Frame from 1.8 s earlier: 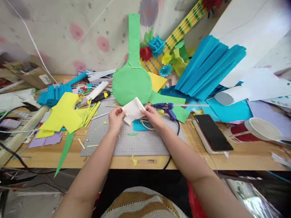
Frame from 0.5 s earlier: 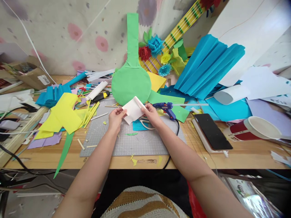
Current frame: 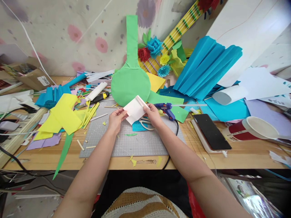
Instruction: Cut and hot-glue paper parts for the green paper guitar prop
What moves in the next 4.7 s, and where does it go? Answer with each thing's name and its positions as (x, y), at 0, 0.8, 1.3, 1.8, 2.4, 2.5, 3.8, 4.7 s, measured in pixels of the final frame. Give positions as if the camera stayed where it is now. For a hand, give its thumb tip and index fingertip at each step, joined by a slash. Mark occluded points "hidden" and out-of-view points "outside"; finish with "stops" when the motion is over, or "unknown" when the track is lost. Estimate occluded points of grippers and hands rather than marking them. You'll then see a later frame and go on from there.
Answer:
white paper sheet: (135, 109) (134, 109) (134, 108) (134, 109) (128, 111) (129, 111) stops
left hand: (128, 111)/(125, 109) (127, 110)/(124, 108) (127, 110)/(123, 109) (126, 110)/(122, 108) (123, 108)/(119, 109) (123, 109)/(120, 109) (127, 111)/(123, 109) (127, 110)/(120, 109)
right hand: (143, 107)/(146, 108) (143, 106)/(145, 109) (142, 107)/(144, 109) (142, 107)/(144, 109) (139, 108)/(143, 106) (136, 110)/(141, 110) (130, 111)/(138, 104) (129, 110)/(136, 106)

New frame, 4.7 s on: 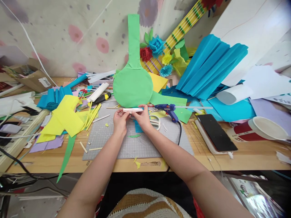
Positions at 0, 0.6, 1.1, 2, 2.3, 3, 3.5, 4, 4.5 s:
white-handled scissors: (153, 122) (153, 122) (153, 122) (153, 122) (144, 121) (147, 116) (138, 121) (137, 120) (143, 120)
left hand: (130, 111)/(122, 110) (129, 111)/(121, 108) (129, 111)/(120, 109) (127, 110)/(124, 108) (121, 109)/(118, 109) (120, 109)/(118, 108) (121, 109)/(120, 107) (123, 110)/(122, 108) (125, 110)/(123, 109)
right hand: (132, 112)/(139, 107) (132, 112)/(139, 107) (132, 112)/(138, 107) (134, 110)/(138, 106) (151, 121)/(150, 118) (147, 123)/(149, 120) (134, 125)/(141, 127) (133, 125)/(141, 126) (141, 121)/(147, 129)

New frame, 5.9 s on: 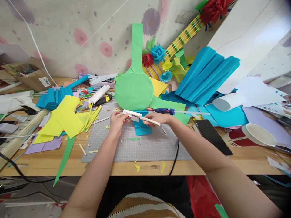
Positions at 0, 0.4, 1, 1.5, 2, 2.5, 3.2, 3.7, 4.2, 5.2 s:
white paper sheet: (133, 115) (133, 116) (133, 115) (131, 109) stops
small white paper roll: hidden hidden hidden (127, 114) (133, 117) (132, 115) (132, 117) (133, 117) (134, 118) (137, 120)
blue hot glue gun: (167, 111) (167, 111) (167, 111) (167, 111) (167, 113) (157, 117) (164, 114) (160, 119) (159, 119) (157, 120)
left hand: (128, 114)/(120, 112) (128, 114)/(120, 113) (129, 115)/(121, 113) (129, 114)/(121, 112) (137, 119)/(130, 114) (134, 117)/(126, 113) (135, 120)/(131, 115) (135, 120)/(130, 114) (136, 119)/(131, 114) (139, 121)/(135, 115)
right hand: (142, 124)/(148, 125) (143, 126)/(150, 124) (139, 123)/(144, 125) (148, 124)/(147, 118) (165, 116)/(169, 115) (152, 122)/(151, 118) (157, 116)/(157, 115) (154, 122)/(152, 118) unknown

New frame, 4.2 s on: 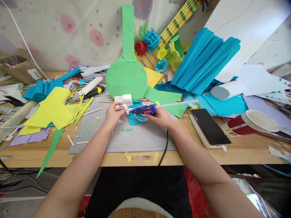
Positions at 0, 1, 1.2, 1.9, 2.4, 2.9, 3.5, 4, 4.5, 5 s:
small white paper roll: (126, 108) (129, 110) (130, 111) (132, 111) (125, 106) (124, 106) (126, 106) (128, 107) stops
blue hot glue gun: (151, 107) (149, 109) (149, 108) (160, 99) (159, 103) stops
left hand: (128, 109)/(123, 104) (131, 111)/(127, 106) (132, 113)/(129, 107) (133, 112)/(129, 105) (127, 107)/(124, 103) (126, 107)/(122, 104) (127, 107)/(121, 104) (128, 108)/(121, 105) (129, 108)/(123, 105) (129, 108)/(120, 107)

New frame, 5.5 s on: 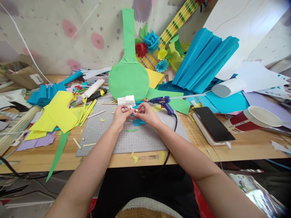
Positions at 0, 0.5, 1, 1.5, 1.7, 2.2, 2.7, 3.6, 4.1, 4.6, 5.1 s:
small white paper roll: (133, 109) (132, 110) (131, 111) (126, 106) (123, 105) (121, 105) (122, 107) (121, 107) (122, 108) (122, 108) (127, 106)
white-handled scissors: (141, 113) (141, 113) (141, 113) (141, 113) (139, 113) (146, 106) (134, 112) (135, 112) (136, 112) (137, 113) (141, 106)
left hand: (135, 109)/(127, 107) (136, 110)/(125, 108) (133, 108)/(124, 106) (131, 107)/(125, 104) (128, 104)/(125, 103) (119, 102)/(119, 103) (122, 105)/(124, 103) (122, 106)/(124, 106) (126, 109)/(125, 105) (125, 107)/(125, 107) (131, 109)/(130, 103)
right hand: (133, 114)/(138, 109) (132, 115)/(137, 112) (132, 117)/(137, 113) (142, 111)/(144, 109) (146, 115)/(145, 112) (147, 111)/(149, 108) (133, 117)/(139, 110) (135, 115)/(142, 112) (137, 117)/(140, 111) (137, 115)/(142, 113) (139, 109)/(144, 107)

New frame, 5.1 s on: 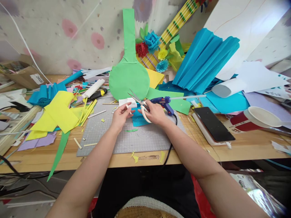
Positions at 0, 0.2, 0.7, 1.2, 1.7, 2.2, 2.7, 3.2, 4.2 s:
white-handled scissors: (142, 107) (143, 110) (141, 113) stops
left hand: (131, 109)/(131, 104) (132, 113)/(131, 108) (131, 112)/(132, 111) (130, 110)/(132, 111) (131, 111)/(133, 112) (130, 111)/(132, 113) (130, 111)/(133, 111) stops
right hand: (140, 109)/(145, 108) (140, 115)/(145, 111) (138, 119)/(144, 113) (138, 116)/(145, 113) (138, 119)/(144, 114) (137, 119)/(144, 115) (138, 115)/(145, 113) (137, 120)/(143, 115) (138, 116)/(145, 114)

